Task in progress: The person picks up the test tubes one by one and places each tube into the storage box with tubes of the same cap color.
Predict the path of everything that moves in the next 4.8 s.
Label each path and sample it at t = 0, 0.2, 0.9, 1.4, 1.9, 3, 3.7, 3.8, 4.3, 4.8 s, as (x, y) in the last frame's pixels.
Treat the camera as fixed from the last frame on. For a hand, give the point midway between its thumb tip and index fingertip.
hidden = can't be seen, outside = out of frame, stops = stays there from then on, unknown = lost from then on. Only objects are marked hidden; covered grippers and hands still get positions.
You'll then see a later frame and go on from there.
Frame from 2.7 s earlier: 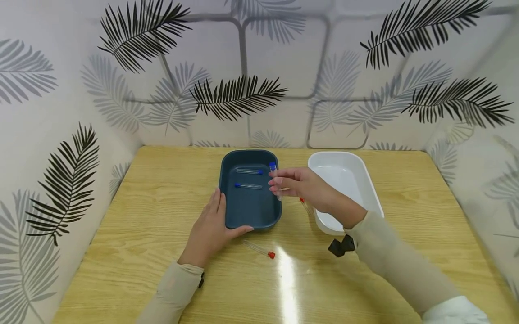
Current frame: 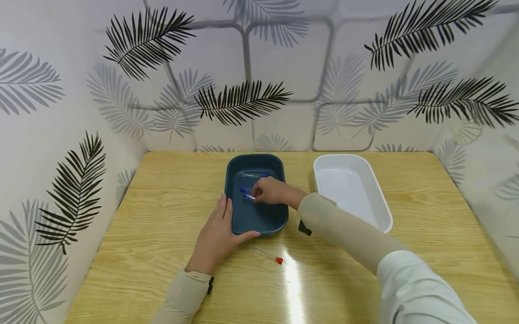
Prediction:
right hand: (256, 197) (256, 198) (255, 200) (256, 199) (264, 196) (353, 174) (361, 181) (361, 181) (362, 178) (367, 186)

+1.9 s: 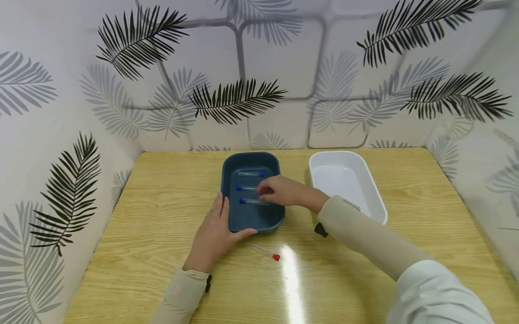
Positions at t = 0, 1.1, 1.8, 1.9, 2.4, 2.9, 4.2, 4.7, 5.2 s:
clear test tube with red cap: (264, 251) (264, 251) (264, 251) (264, 251) (264, 251) (264, 251) (259, 259) (262, 258) (278, 256)
left hand: (242, 209) (244, 209) (244, 210) (244, 210) (251, 221) (269, 246) (260, 250) (263, 251) (279, 249)
right hand: (260, 194) (347, 171) (356, 177) (356, 178) (357, 175) (362, 182) (364, 207) stops

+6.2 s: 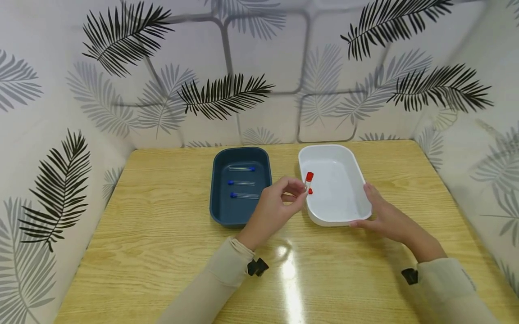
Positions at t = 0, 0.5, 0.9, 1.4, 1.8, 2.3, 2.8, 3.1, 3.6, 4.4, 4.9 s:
clear test tube with red cap: (306, 191) (320, 175) (329, 168) (335, 162) (335, 173) (337, 182) (337, 185) (337, 186) (342, 187) (351, 188) (351, 188)
left hand: (304, 191) (317, 175) (326, 168) (333, 162) (333, 172) (333, 181) (334, 184) (334, 184) (334, 183) (335, 182) (347, 175)

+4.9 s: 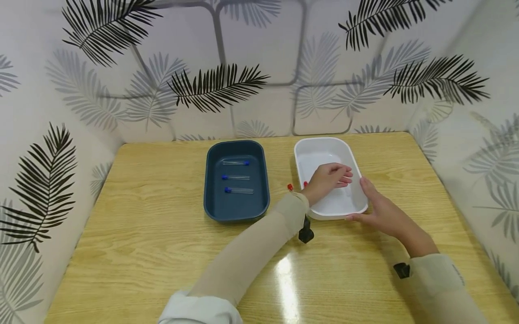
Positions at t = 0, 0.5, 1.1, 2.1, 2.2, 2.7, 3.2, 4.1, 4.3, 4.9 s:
clear test tube with red cap: (293, 191) hidden hidden hidden hidden (299, 215) (302, 235) (310, 249) (315, 250) (341, 207)
left hand: (343, 169) (319, 167) (294, 178) (292, 194) (292, 196) (295, 210) (295, 230) (305, 244) (309, 239) (338, 208)

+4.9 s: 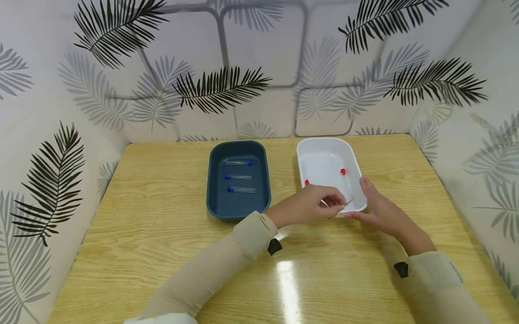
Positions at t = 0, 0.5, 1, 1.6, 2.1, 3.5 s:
clear test tube with red cap: (341, 206) (347, 179) (345, 167) (335, 169) (332, 175) (327, 178)
left hand: (338, 206) (345, 177) (343, 164) (334, 167) (329, 174) (326, 177)

